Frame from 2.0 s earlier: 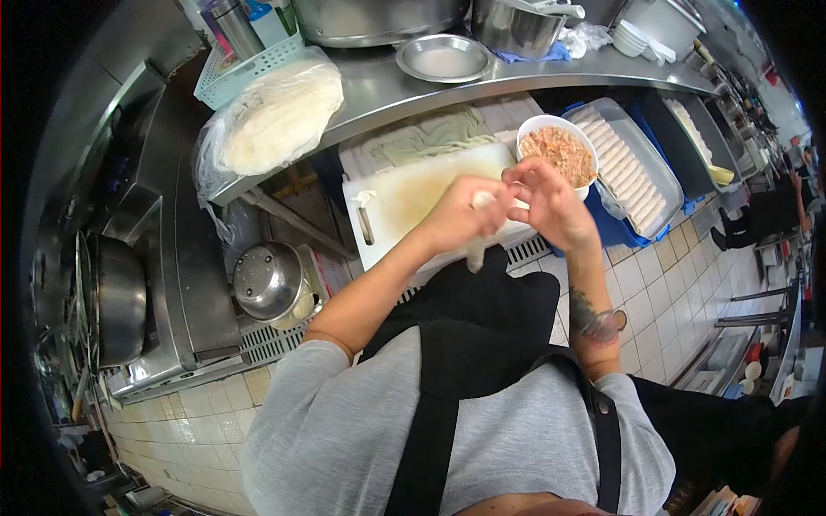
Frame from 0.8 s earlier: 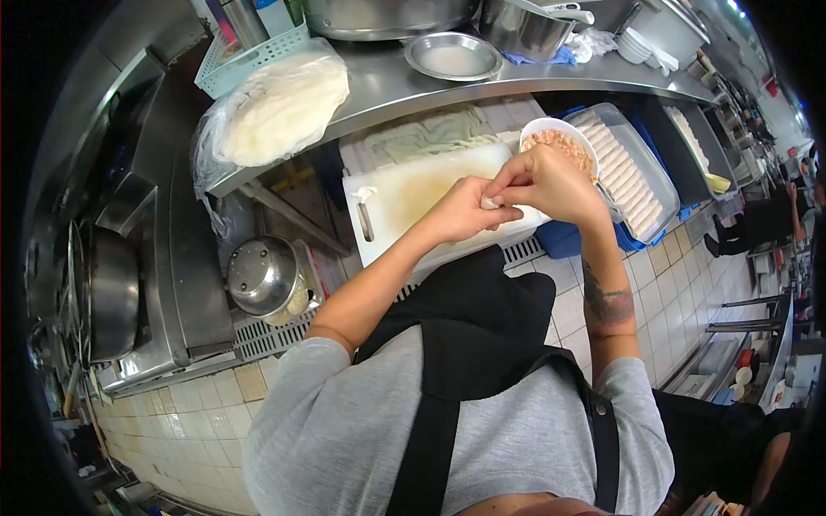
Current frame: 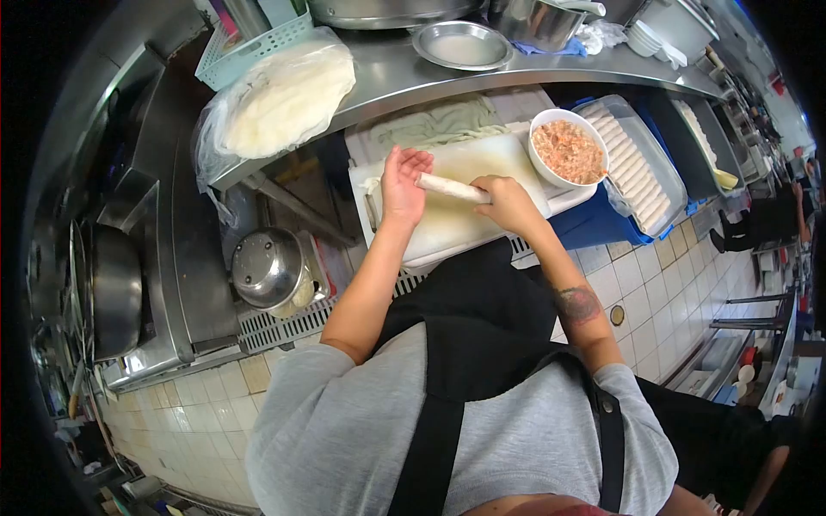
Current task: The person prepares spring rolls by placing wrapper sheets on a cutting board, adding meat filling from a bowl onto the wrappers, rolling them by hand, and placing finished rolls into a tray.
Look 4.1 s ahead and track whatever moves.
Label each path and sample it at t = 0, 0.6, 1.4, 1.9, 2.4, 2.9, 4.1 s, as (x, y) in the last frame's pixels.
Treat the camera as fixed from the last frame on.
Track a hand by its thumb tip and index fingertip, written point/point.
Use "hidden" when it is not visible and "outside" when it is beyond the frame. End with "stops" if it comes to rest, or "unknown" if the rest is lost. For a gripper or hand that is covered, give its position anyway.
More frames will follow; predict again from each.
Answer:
rolled spring roll: (454, 188) (470, 193) (471, 193) (471, 194) (472, 193) (469, 214) (663, 196)
left hand: (395, 150)/(413, 154) (469, 211)/(466, 182) (468, 215)/(464, 185) unknown
right hand: (481, 211)/(477, 189) (484, 221)/(477, 192) (457, 75)/(472, 47) (490, 215)/(486, 190) (488, 212)/(491, 179) (492, 233)/(492, 200) (662, 190)/(667, 187)

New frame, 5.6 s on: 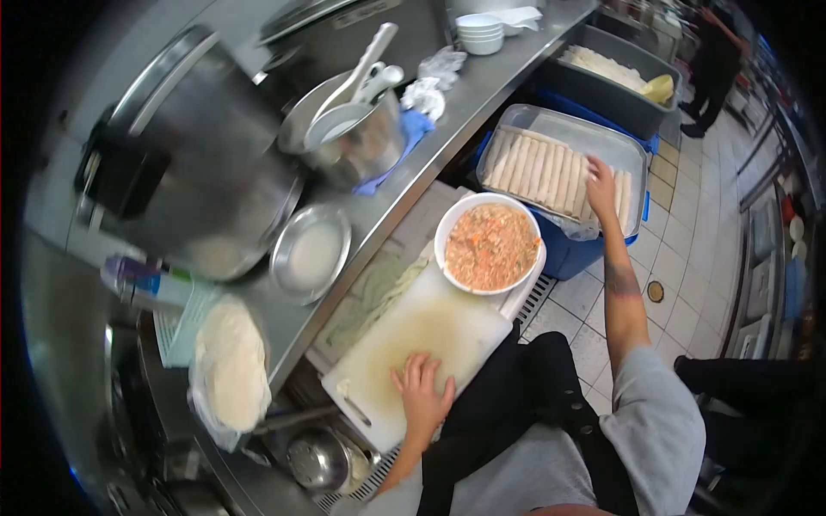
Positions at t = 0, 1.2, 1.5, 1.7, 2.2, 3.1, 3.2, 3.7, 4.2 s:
thin round white wrapper sheet: hidden hidden hidden hidden (213, 400) (321, 503) (308, 474) (383, 416) (386, 405)
left hand: (449, 380)/(439, 365) (246, 384)/(242, 378) (241, 376)/(239, 372) (240, 372)/(241, 370) (232, 427)/(223, 423) (243, 362)/(230, 345) (239, 409)/(233, 400) (364, 448)/(361, 444) (370, 429)/(371, 424)
right hand: (589, 180)/(588, 156) (606, 338)/(607, 327) (490, 361)/(487, 352) (310, 408)/(297, 402) (203, 366)/(213, 356) (242, 462)/(250, 466) (284, 423)/(279, 423) (429, 413)/(428, 399) (395, 441)/(390, 427)

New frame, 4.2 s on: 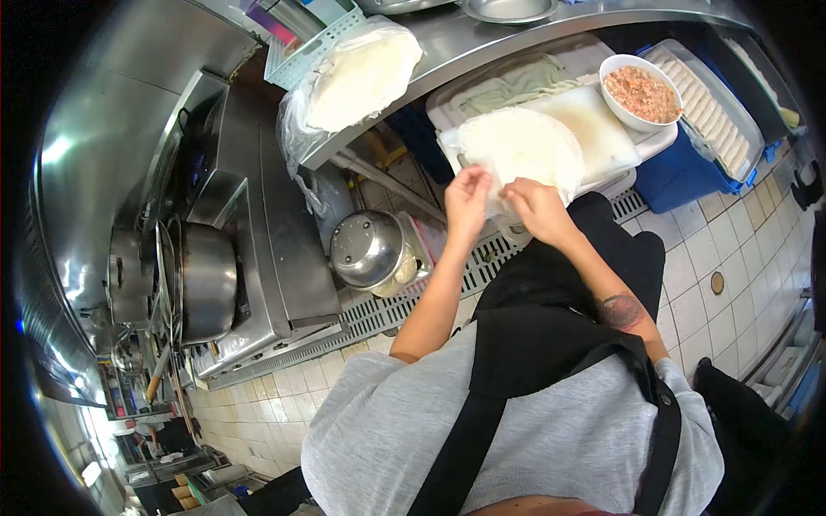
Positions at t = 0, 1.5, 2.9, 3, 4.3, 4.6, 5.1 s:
thin round white wrapper sheet: (520, 156) (688, 190) (543, 163) (545, 163) (554, 177) (550, 164) (548, 154)
thin round white wrapper sheet: hidden (466, 146) (354, 77) stops
left hand: (489, 175)/(491, 173) (456, 120)/(440, 125) (555, 189)/(549, 152) (560, 191)/(555, 152) (520, 124)/(521, 127) (502, 146)/(494, 139) (505, 185)/(501, 169)
right hand: (508, 202)/(506, 189) (721, 179)/(711, 176) (594, 152)/(600, 148) (597, 153)/(603, 149) (616, 139)/(614, 131) (560, 113)/(564, 109) (543, 42)/(545, 25)

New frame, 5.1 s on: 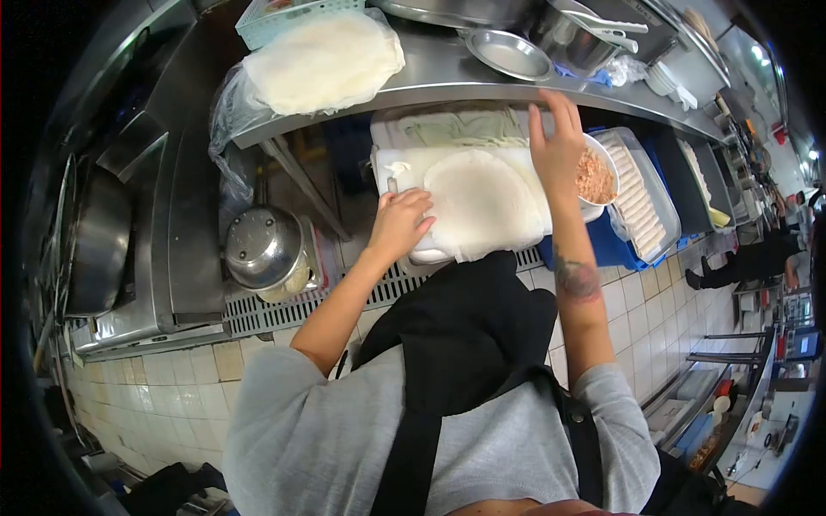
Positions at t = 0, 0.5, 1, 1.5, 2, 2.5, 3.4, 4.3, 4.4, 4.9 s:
left hand: (430, 222)/(431, 206) (428, 225)/(428, 207) (431, 223)/(428, 207) (432, 222)/(428, 208) (429, 226)/(427, 206) (430, 228)/(413, 175) (432, 227)/(411, 173) (415, 214)/(406, 174) (413, 212)/(407, 174) (414, 206)/(410, 173)
right hand: (533, 107)/(543, 93) (502, 72)/(500, 63) (493, 119)/(500, 103) (488, 204)/(521, 185) (520, 88)/(528, 67) (498, 74)/(508, 56) (439, 217)/(429, 201) (469, 157)/(465, 133) (442, 239)/(429, 213) (439, 225)/(435, 194)

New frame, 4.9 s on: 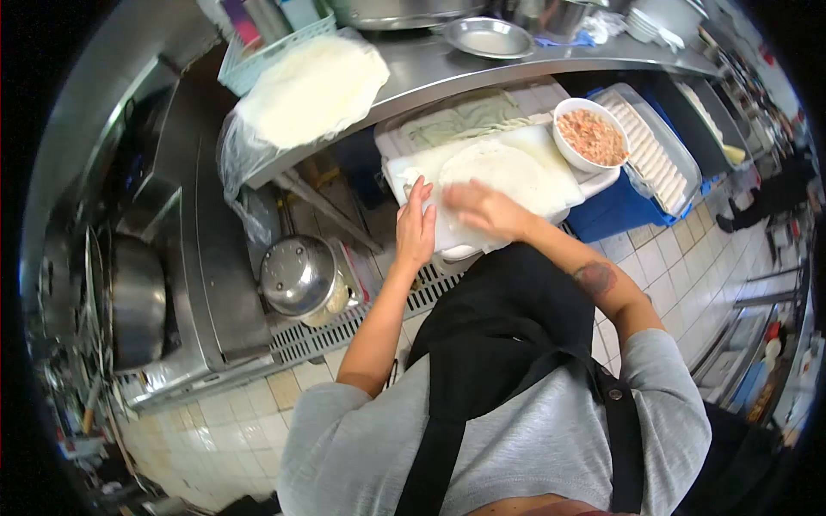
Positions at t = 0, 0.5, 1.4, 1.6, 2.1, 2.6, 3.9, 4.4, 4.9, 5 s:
portion of meat filling: hidden hidden hidden hidden (564, 118) (512, 189) (511, 210) stops
left hand: (432, 207)/(420, 177) (434, 206)/(423, 177) (434, 206)/(429, 184) (435, 206)/(430, 185) (435, 207)/(432, 187) (445, 208)/(437, 188) (503, 215)/(501, 200) (500, 216)/(496, 200) (500, 219)/(501, 205) (495, 219)/(494, 205)
right hand: (460, 220)/(450, 191) (500, 167)/(508, 134) (550, 140)/(565, 129) (545, 135)/(564, 124) (550, 122)/(562, 120) (515, 192)/(505, 182) (517, 217)/(512, 203) (517, 215)/(515, 202) (514, 221)/(511, 205) (515, 221)/(513, 208)

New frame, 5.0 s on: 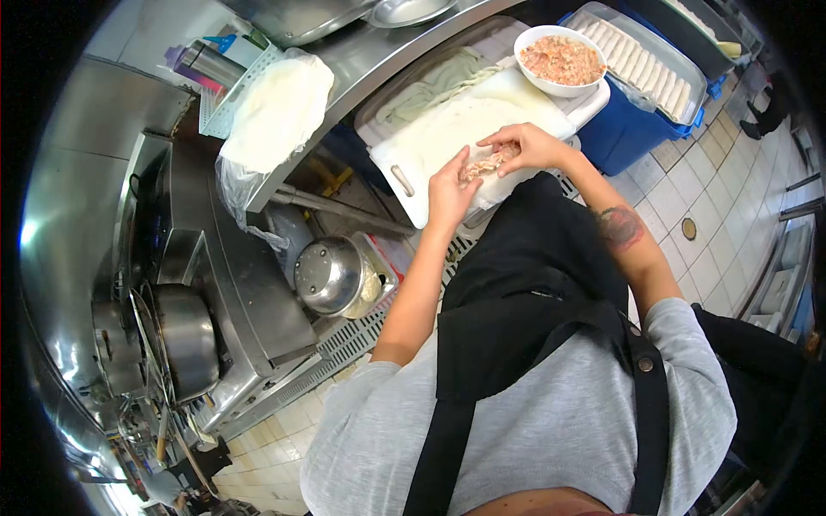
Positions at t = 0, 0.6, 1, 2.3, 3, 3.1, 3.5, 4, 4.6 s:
portion of meat filling: (488, 164) (485, 165) (493, 162) (490, 161) (490, 162) (492, 162) (502, 158) (508, 154) (508, 155)
left hand: (480, 174)/(475, 160) (479, 177)/(472, 157) (483, 174)/(480, 159) (459, 189)/(443, 169) (474, 186)/(460, 170) (490, 178)/(476, 161) (520, 153)/(516, 144) (514, 164)/(505, 141) (512, 161)/(511, 149)
right hand: (501, 170)/(495, 157) (490, 171)/(480, 152) (500, 173)/(490, 155) (539, 88)/(544, 70) (518, 143)/(511, 125) (516, 152)/(511, 143) (527, 153)/(526, 147) (524, 160)/(511, 138) (537, 154)/(524, 136)

